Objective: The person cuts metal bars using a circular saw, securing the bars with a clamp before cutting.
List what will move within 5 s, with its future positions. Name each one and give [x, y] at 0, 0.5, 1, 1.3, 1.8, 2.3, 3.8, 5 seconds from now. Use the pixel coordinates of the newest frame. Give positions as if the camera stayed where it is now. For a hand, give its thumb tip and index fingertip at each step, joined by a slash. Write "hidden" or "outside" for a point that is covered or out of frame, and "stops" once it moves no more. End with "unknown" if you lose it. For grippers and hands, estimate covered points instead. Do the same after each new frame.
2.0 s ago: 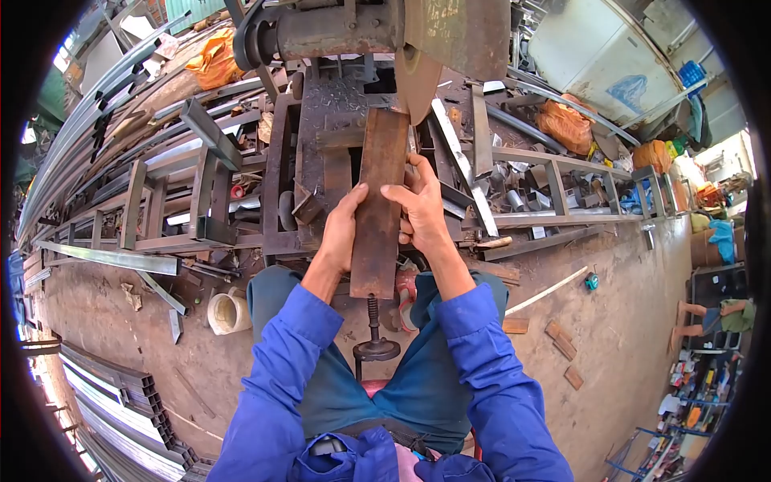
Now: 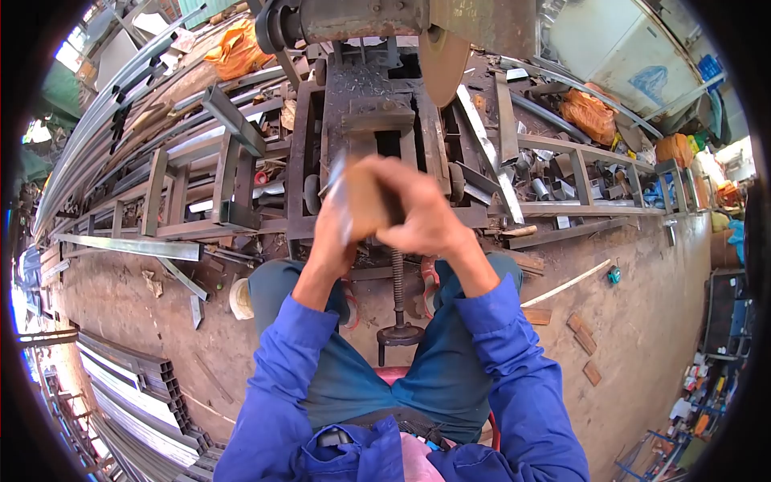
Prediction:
rusty flat steel bar: [365, 199] [355, 207] [447, 158] [430, 171] [402, 184] [442, 167] [537, 331] [536, 323]
left hand: [349, 180]/[367, 178] [376, 196]/[389, 171] [436, 188]/[426, 129] [430, 188]/[421, 139] [412, 199]/[394, 149] [427, 201]/[437, 150] [455, 267]/[458, 246] [462, 281]/[469, 265]
right hand: [381, 220]/[366, 169] [403, 231]/[386, 198] [435, 156]/[433, 135] [424, 165]/[424, 146] [425, 156]/[409, 152] [453, 158]/[431, 150] [527, 334]/[523, 332] [525, 265]/[528, 252]

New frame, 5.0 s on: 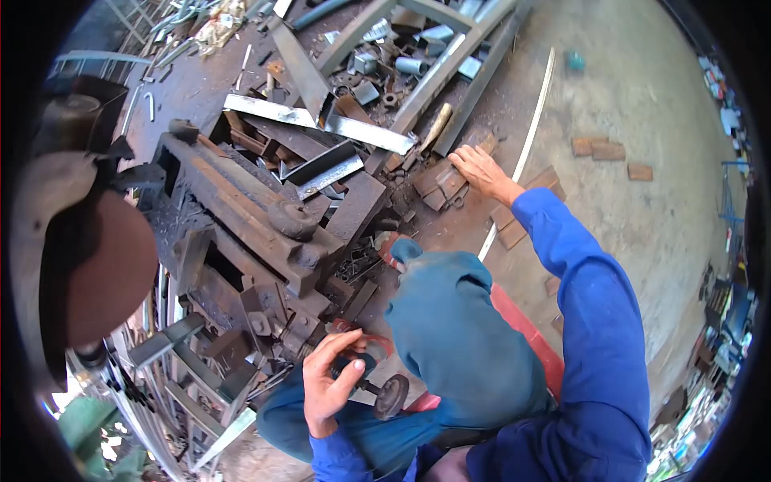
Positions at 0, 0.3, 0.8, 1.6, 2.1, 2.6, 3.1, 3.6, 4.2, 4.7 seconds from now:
rusty flat steel bar: [455, 166] [479, 127] [276, 410] [226, 330] [257, 323] [231, 337] [229, 337] [248, 329] [225, 335] [224, 344]
left hand: [363, 363]/[358, 334] [368, 394]/[366, 367] [226, 431]/[226, 420] [198, 369]/[178, 324] [211, 347]/[214, 310] [223, 385]/[178, 355] [229, 389]/[169, 361] [227, 384]/[180, 348] [250, 415]/[208, 364] [252, 424]/[208, 369]
right hand: [466, 172]/[453, 158] [473, 163]/[493, 103] [314, 440]/[272, 452] [177, 348]/[175, 335] [199, 325]/[211, 330] [186, 333]/[190, 326] [187, 322]/[187, 337] [204, 304]/[200, 322] [184, 315]/[190, 339] [181, 314]/[187, 342]

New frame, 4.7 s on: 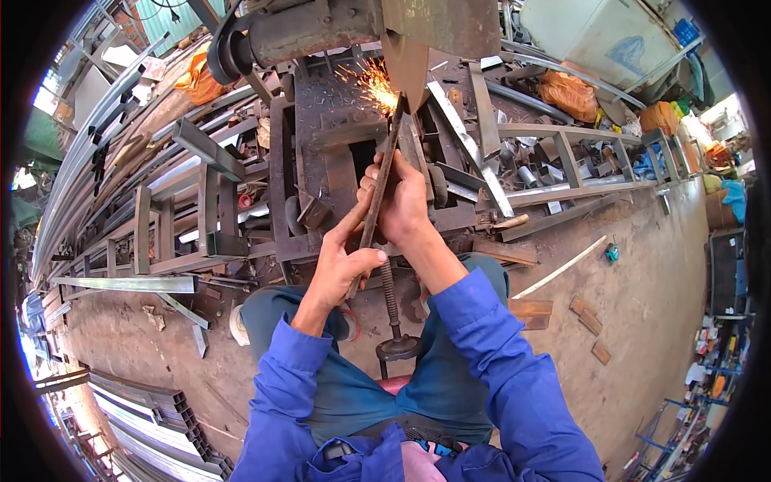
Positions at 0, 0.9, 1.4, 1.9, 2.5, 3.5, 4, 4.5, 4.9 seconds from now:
rusty flat steel bar: [377, 196] [374, 209] [383, 207] [385, 219] [381, 209] [380, 206] [387, 204] [397, 203] [397, 211]
left hand: [381, 258]/[370, 194] [378, 254]/[375, 198] [390, 250]/[382, 198] [389, 259]/[390, 215] [389, 261]/[392, 227] [390, 263]/[390, 226] [371, 225]/[394, 242] [384, 219]/[403, 251] [382, 226]/[402, 261]
right hand: [399, 149]/[381, 163] [397, 146]/[377, 169] [403, 144]/[381, 169] [382, 167]/[383, 181] [368, 174]/[384, 160] [368, 174]/[381, 159] [384, 184]/[399, 164] [386, 181]/[404, 166] [389, 182]/[404, 169]

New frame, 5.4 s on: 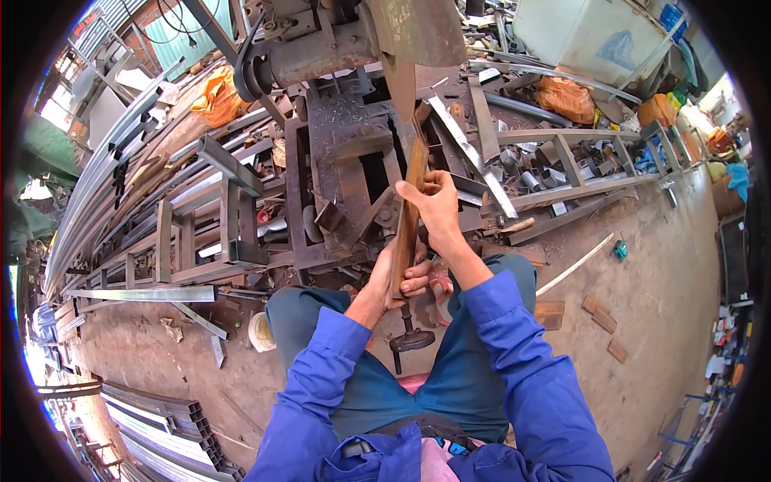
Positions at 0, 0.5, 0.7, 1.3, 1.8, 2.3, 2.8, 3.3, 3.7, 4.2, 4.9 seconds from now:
rusty flat steel bar: [408, 219] [439, 216] [443, 222] [443, 222] [449, 236] [461, 218] [568, 265] [539, 328] [541, 319] [550, 317] [550, 317]
left hand: [406, 232]/[416, 259] [429, 244]/[430, 246] [443, 271]/[437, 243] [438, 283]/[440, 243] [454, 294]/[454, 245] [453, 301]/[458, 244] [407, 299]/[402, 241] [321, 280]/[314, 258] [364, 270]/[364, 255] [354, 282]/[351, 270] [354, 277]/[353, 265]
right hand: [400, 185]/[421, 178] [466, 204]/[430, 204] [472, 205]/[438, 205] [459, 207]/[447, 207] [462, 207]/[445, 216] [487, 192]/[446, 197] [583, 255]/[579, 256] [542, 326]/[541, 325] [525, 319]/[523, 316] [517, 260]/[521, 250] [521, 270]/[523, 261]

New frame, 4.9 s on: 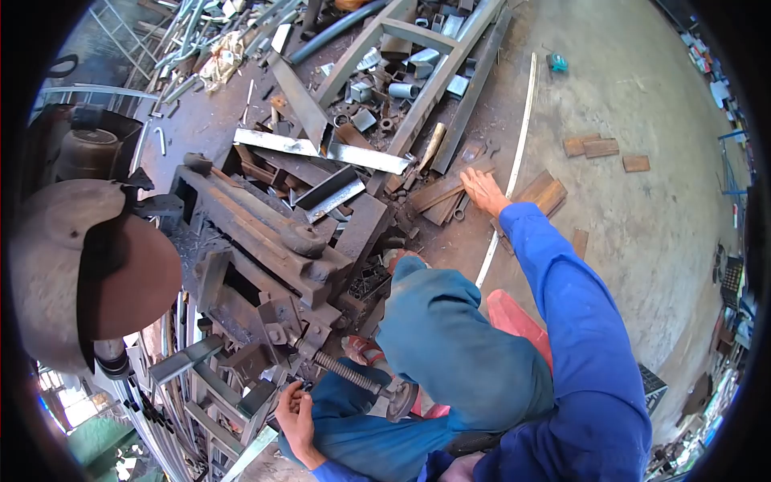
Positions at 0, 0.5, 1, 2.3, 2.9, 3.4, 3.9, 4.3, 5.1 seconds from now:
rusty flat steel bar: [448, 189] [449, 184] [468, 204] [229, 399] [216, 376] [222, 376] [242, 379] [223, 384] [221, 370]
left hand: [307, 397]/[299, 384] [308, 395]/[299, 384] [308, 405]/[300, 393] [280, 443]/[251, 404] [274, 420]/[226, 379] [272, 421]/[237, 377] [276, 419]/[258, 378] [278, 427]/[261, 389] [274, 414]/[264, 374]
right hand: [470, 193]/[465, 181] [451, 180]/[449, 171] [481, 212]/[480, 195] [193, 379]/[205, 370] [179, 346]/[189, 343] [192, 341]/[204, 341] [207, 345]/[220, 339] [198, 370]/[187, 344] [194, 379]/[198, 351]

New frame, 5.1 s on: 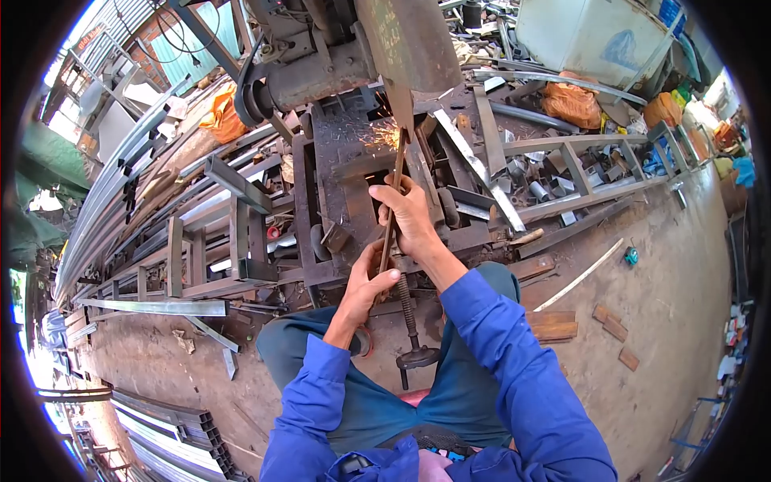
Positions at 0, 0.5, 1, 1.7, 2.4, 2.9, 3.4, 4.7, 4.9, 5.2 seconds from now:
rusty flat steel bar: [392, 207] [386, 208] [375, 219] [388, 230] [393, 223] [384, 232] [386, 251] [383, 205] [385, 205] [393, 208]
left hand: [394, 269]/[391, 244] [386, 277]/[390, 246] [353, 276]/[405, 252] [375, 278]/[413, 258] [397, 277]/[401, 255] [396, 283]/[372, 248] [414, 288]/[358, 234] [395, 257]/[372, 214] [395, 261]/[370, 212] [407, 262]/[378, 209]
right hand: [374, 189]/[382, 181] [386, 182]/[387, 184] [378, 202]/[376, 165] [397, 197]/[391, 184] [405, 191]/[387, 184] [399, 185]/[366, 191] [411, 209]/[384, 202] [383, 171]/[376, 180] [390, 167]/[382, 184] [400, 169]/[392, 191]

